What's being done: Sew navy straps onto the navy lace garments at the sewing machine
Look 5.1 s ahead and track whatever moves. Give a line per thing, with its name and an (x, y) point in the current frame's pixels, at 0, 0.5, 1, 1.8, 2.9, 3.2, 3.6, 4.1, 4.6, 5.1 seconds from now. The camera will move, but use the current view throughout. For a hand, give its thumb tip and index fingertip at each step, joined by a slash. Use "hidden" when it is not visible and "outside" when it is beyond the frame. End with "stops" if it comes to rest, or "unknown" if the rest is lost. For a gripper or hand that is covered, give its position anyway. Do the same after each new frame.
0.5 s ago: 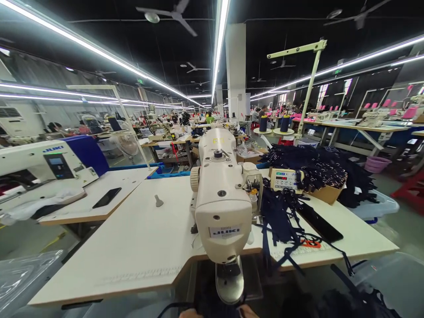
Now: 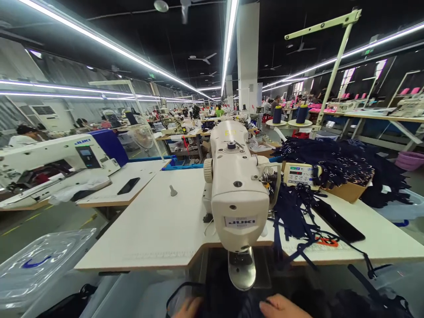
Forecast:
navy lace garment: (225, 299) (222, 301) (223, 306) (236, 303) (255, 294) (255, 291) (256, 290) (253, 290) (255, 285) (250, 285)
right hand: (258, 309)/outside (252, 290)/(253, 307) (253, 296)/(253, 300) (252, 283)/(243, 272) (254, 249)/(261, 255) (254, 249)/(260, 255) (253, 249)/(258, 255) (252, 253)/(257, 258) (254, 249)/(258, 251) (253, 254)/(254, 254)

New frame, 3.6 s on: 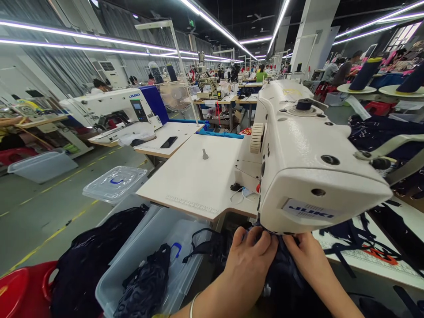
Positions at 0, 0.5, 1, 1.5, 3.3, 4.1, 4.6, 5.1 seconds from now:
navy lace garment: (280, 265) (276, 263) (281, 262) (275, 259) hidden hidden (271, 273) (271, 275)
left hand: (268, 249)/(275, 238) (265, 250)/(271, 237) (290, 276)/(280, 241) (271, 268)/(279, 247) unknown

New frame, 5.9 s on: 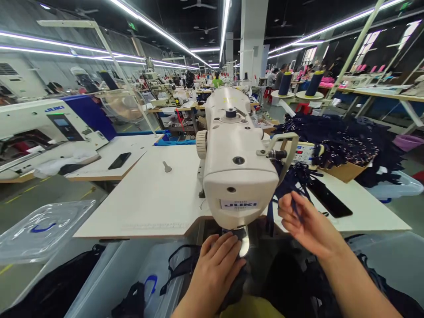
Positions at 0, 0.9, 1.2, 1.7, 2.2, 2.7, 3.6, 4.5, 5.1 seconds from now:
navy lace garment: (232, 274) (233, 281) (231, 282) (235, 285) (234, 285) (237, 285) (248, 277) (247, 273) (249, 277)
navy strap: (295, 207) (254, 229) (255, 226) (246, 233) (244, 234) (242, 235) hidden hidden hidden
left hand: (242, 259)/(244, 245) (240, 261)/(246, 250) (237, 262)/(241, 248) (241, 264)/(243, 250) (239, 265)/(243, 251) (243, 262)/(243, 247) (251, 256)/(243, 237) (251, 262)/(240, 237) (248, 262)/(243, 240)
right hand: (292, 192)/(289, 204) (250, 233)/(249, 235) (249, 228)/(252, 232) (244, 231)/(248, 232) (245, 231)/(246, 232) (245, 223)/(245, 221) (241, 218)/(237, 213) (240, 218)/(240, 217) (240, 218)/(238, 215)

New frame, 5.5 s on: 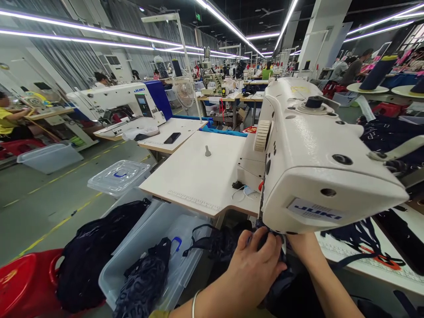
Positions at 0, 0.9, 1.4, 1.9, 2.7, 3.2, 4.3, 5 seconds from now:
navy lace garment: (282, 281) (285, 269) (280, 277) (273, 280) (281, 268) (284, 267) (291, 269) (246, 252)
left hand: (285, 265)/(282, 239) (283, 258)/(279, 238) (276, 255)/(287, 242) (275, 278)/(265, 292) (272, 257)/(281, 242) (274, 257)/(281, 240) (303, 301)/(285, 243) (229, 236)/(241, 219)
right hand: (279, 219)/(274, 216) (285, 219)/(277, 214) (288, 260)/(285, 267) (289, 262)/(278, 258) (286, 232)/(288, 232) (286, 231)/(288, 231) (347, 274)/(367, 297) (279, 235)/(284, 233)

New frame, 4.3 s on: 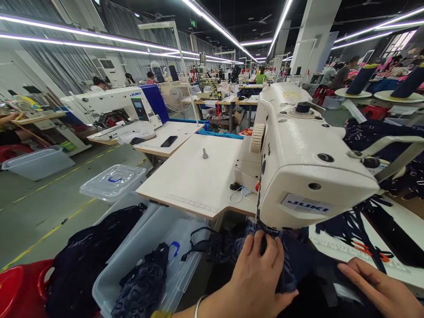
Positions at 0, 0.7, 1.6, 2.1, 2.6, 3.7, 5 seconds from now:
navy lace garment: (288, 265) (245, 251) (251, 244) (251, 242) (249, 241) (248, 239) (284, 285)
left hand: (300, 295)/(282, 240) (228, 236)/(239, 219) (260, 260)/(275, 249) (259, 256)/(272, 243) (262, 256)/(272, 241) (260, 255)/(267, 239) (276, 281)/(258, 293)
right hand: (340, 267)/(360, 288) (276, 232)/(281, 231) (285, 241)/(278, 229) (282, 234)/(270, 226) (280, 232)/(276, 238) (281, 231)/(277, 240) unknown

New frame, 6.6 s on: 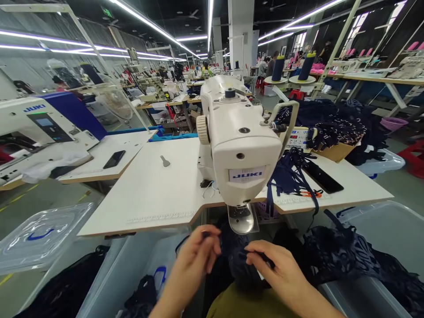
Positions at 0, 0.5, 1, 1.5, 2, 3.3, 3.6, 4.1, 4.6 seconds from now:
navy lace garment: (235, 256) (236, 268) (245, 266) (253, 255) (254, 253) (236, 246) (231, 245) (225, 244) (225, 245)
left hand: (210, 238)/(213, 236) (237, 255)/(240, 265) (238, 251)/(243, 253) (248, 251)/(251, 249) (253, 251)/(253, 240) (258, 259)/(255, 257) (254, 258)/(254, 254) (255, 253)/(260, 248) (258, 254)/(258, 248)
right hand: (250, 255)/(246, 256) (248, 260)/(241, 253) (254, 248)/(247, 241) (261, 243)/(249, 231) (263, 229)/(259, 230) (261, 247)/(256, 248) (261, 252)/(262, 253) (264, 256)/(266, 259) (266, 257)/(267, 260)

